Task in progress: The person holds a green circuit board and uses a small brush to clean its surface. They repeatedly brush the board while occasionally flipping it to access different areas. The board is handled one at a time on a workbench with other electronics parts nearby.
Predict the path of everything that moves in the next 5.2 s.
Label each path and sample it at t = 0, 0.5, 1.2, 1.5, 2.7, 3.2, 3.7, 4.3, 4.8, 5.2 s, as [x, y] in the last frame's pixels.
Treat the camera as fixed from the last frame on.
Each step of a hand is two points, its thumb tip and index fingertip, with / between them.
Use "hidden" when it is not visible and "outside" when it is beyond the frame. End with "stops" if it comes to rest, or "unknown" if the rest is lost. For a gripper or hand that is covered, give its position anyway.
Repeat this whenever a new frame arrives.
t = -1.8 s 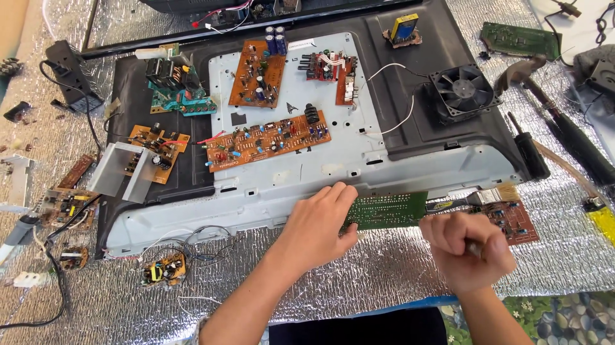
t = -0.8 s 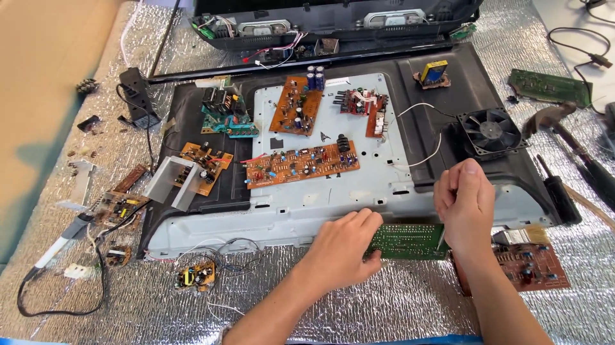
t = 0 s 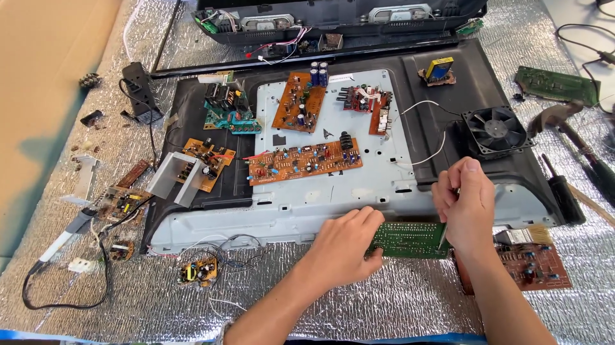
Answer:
slim metal tool with brass end: [446, 228] [453, 230] [499, 299] [488, 283] [457, 235] [483, 272] [450, 218] [460, 260] [465, 230] [458, 227]
right hand: [469, 163]/[457, 186] [484, 182]/[469, 203] [519, 278]/[495, 295] [496, 288]/[475, 305] [478, 191]/[471, 219] [489, 249]/[478, 273] [465, 167]/[455, 194] [463, 237]/[458, 259] [489, 193]/[483, 218] [492, 174]/[466, 199]

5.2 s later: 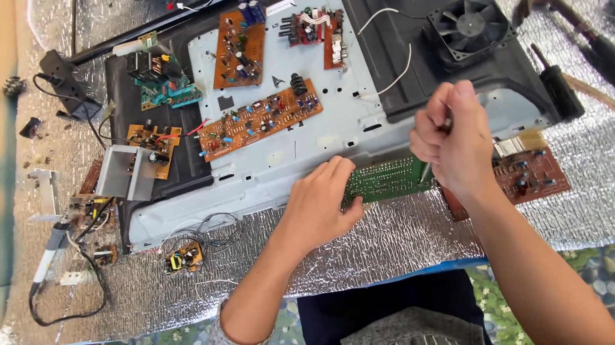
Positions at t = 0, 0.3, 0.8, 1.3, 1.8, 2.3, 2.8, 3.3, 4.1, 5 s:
right hand: [467, 80]/[441, 119] [449, 73]/[423, 111] [435, 79]/[414, 115] [437, 83]/[419, 118] [403, 105]/[397, 136] [394, 91]/[396, 118] [390, 89]/[393, 107] [384, 93]/[388, 113] [411, 103]/[403, 133] [408, 98]/[399, 133]

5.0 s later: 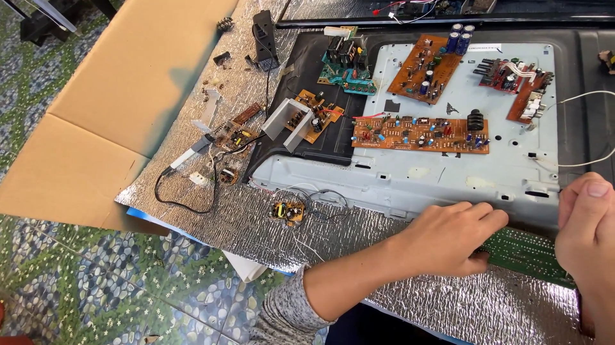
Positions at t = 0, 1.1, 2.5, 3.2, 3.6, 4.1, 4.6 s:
slim metal tool with brass end: hidden [573, 260] [609, 236] outside [612, 236] [613, 245] [601, 247]
left hand: [480, 260]/[493, 226] [479, 256]/[489, 228] [473, 252]/[477, 231] [475, 250]/[482, 228] stops
right hand: [604, 183]/[564, 212] outside/[598, 218] outside/[603, 222] outside outside/[597, 224] outside/[605, 237] outside/[588, 239]

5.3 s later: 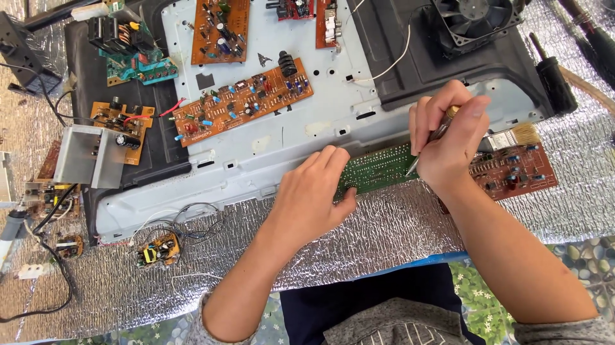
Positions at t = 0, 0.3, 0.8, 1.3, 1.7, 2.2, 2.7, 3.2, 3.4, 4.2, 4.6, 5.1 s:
green circuit board: [376, 170] [376, 169] [380, 172] [376, 169] [378, 165] [376, 168] [379, 165] [381, 164] [379, 165] [374, 166] [375, 166] [380, 157]
slim metal tool with brass end: [430, 142] [429, 141] [435, 140] [432, 140] [438, 141] [424, 146] [441, 134] [450, 128] [436, 133] [415, 150] [419, 154] [470, 140]
right hand: [493, 103]/[432, 132] [487, 106]/[427, 132] [495, 95]/[439, 123] [479, 110]/[432, 124] [498, 128]/[446, 126] [490, 122]/[426, 139] [496, 104]/[448, 117] [506, 96]/[456, 113] [489, 98]/[439, 120] [447, 123]/[409, 151] [448, 132]/[423, 149] [541, 104]/[503, 106]

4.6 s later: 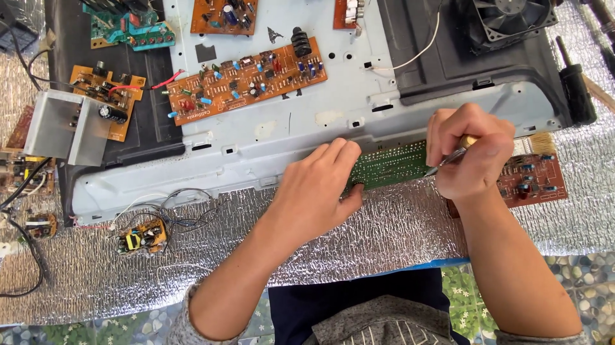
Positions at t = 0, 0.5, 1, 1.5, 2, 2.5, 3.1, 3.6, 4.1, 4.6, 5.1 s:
green circuit board: [388, 166] [397, 157] [406, 147] [405, 148] [407, 150] [404, 152] [402, 150] [400, 151] [402, 149] [394, 153] [396, 149]
slim metal tool with brass end: [448, 159] [509, 149] [472, 210] [470, 212] [469, 208] [479, 229] [452, 230] [445, 219] [387, 199] [390, 189] [416, 212]
left hand: [353, 186]/[351, 161] [354, 178]/[349, 156] [359, 175]/[352, 149] [361, 175]/[352, 150] [360, 176]/[353, 154] [358, 175]/[352, 153] [358, 175]/[351, 152] [358, 177]/[351, 152] [359, 181]/[346, 152] [361, 179]/[350, 146] [358, 174]/[348, 144]
right hand: [493, 140]/[448, 152] [610, 118]/[551, 114] [442, 220]/[439, 185] [437, 222]/[435, 184] [439, 221]/[438, 179] [444, 245]/[437, 214] [433, 233]/[434, 211] [438, 224]/[430, 212] [394, 211]/[381, 188] [395, 195]/[390, 186] [399, 224]/[393, 214]

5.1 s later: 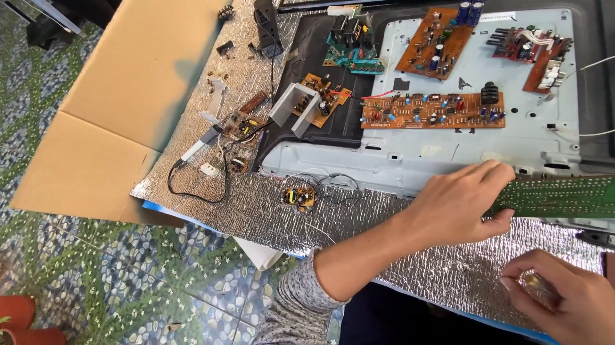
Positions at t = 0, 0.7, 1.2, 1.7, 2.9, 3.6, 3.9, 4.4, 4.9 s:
green circuit board: [555, 197] [545, 203] [548, 204] [547, 201] [541, 201] [544, 206] stops
slim metal tool with brass end: [540, 286] outside outside [551, 331] outside outside outside outside [609, 247]
left hand: [503, 209]/[502, 180] [492, 214]/[494, 189] [494, 215]/[499, 190] [495, 214]/[497, 189] [492, 213]/[491, 191] [488, 216]/[490, 195] stops
right hand: [514, 290]/[511, 277] outside outside [515, 318]/[540, 266] outside outside/[614, 272] outside outside outside/[613, 269]

